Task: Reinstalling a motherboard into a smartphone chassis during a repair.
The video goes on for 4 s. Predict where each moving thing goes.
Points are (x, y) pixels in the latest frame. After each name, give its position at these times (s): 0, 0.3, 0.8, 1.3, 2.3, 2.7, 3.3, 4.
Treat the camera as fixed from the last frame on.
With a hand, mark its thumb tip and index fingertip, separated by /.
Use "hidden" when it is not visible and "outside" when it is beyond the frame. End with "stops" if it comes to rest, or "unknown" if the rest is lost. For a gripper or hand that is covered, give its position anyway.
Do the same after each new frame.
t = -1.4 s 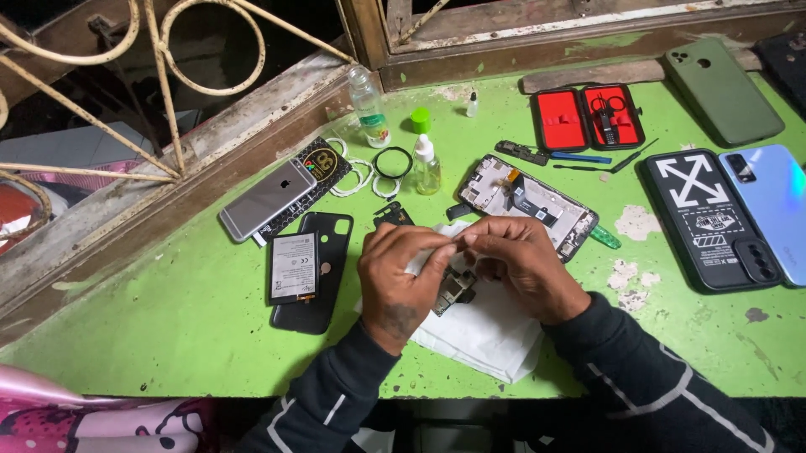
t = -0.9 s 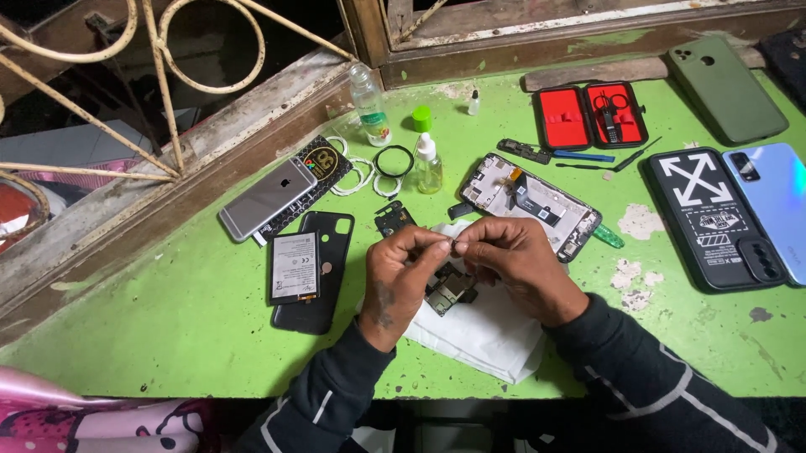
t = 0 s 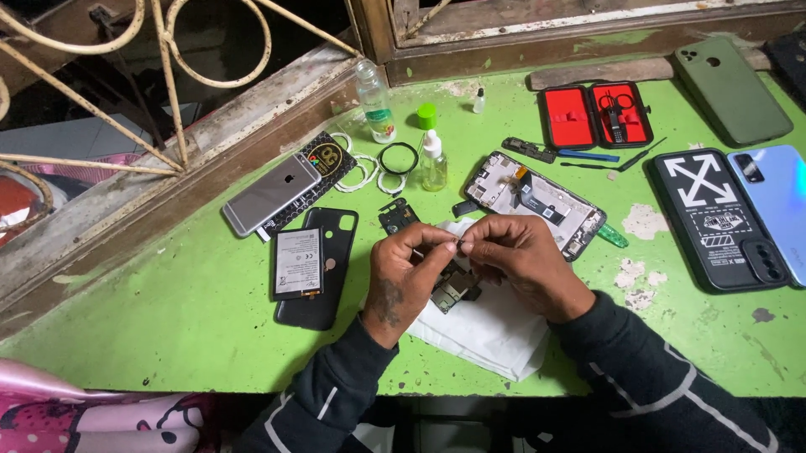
tiny black phone component: (458, 245) (458, 241) (454, 242) (460, 248) (461, 250) (423, 232) stops
left hand: (450, 245)/(457, 240) (447, 240)/(454, 235) (445, 243)/(451, 242) (453, 251)/(460, 254) (457, 254)/(463, 263) (412, 234)/(423, 213) (411, 230)/(423, 213) (416, 232)/(429, 216)
right hand: (462, 245)/(461, 247) (465, 238)/(464, 244) (494, 211)/(484, 206) (497, 208)/(489, 200) (467, 250)/(468, 254) (469, 247)/(469, 254) (472, 258)/(473, 257) (474, 261)/(470, 256)

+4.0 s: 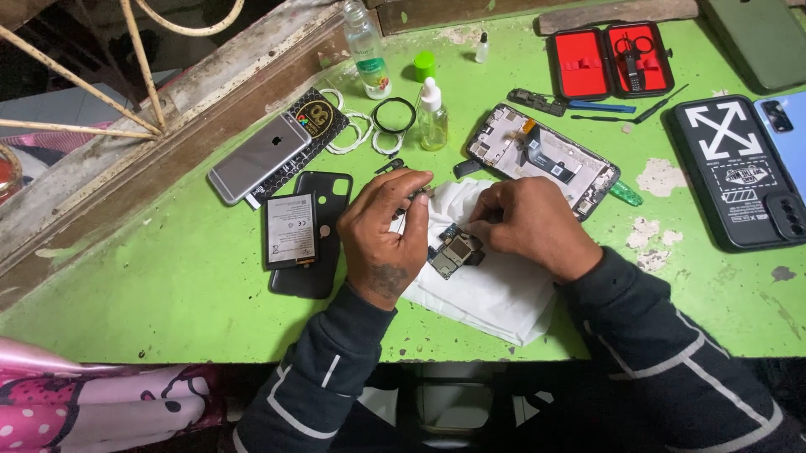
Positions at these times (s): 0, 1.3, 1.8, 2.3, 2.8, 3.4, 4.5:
left hand: (418, 193)/(433, 175) (443, 239)/(447, 233) (450, 238)/(444, 227) (437, 235)/(443, 226) (439, 239)/(447, 228) (328, 179)/(343, 164) (426, 191)/(429, 191)
right hand: (480, 225)/(476, 220) (484, 225)/(482, 225) (467, 223)/(466, 229) (478, 215)/(484, 219) (478, 218)/(483, 223) (477, 198)/(482, 196) (481, 209)/(485, 198)

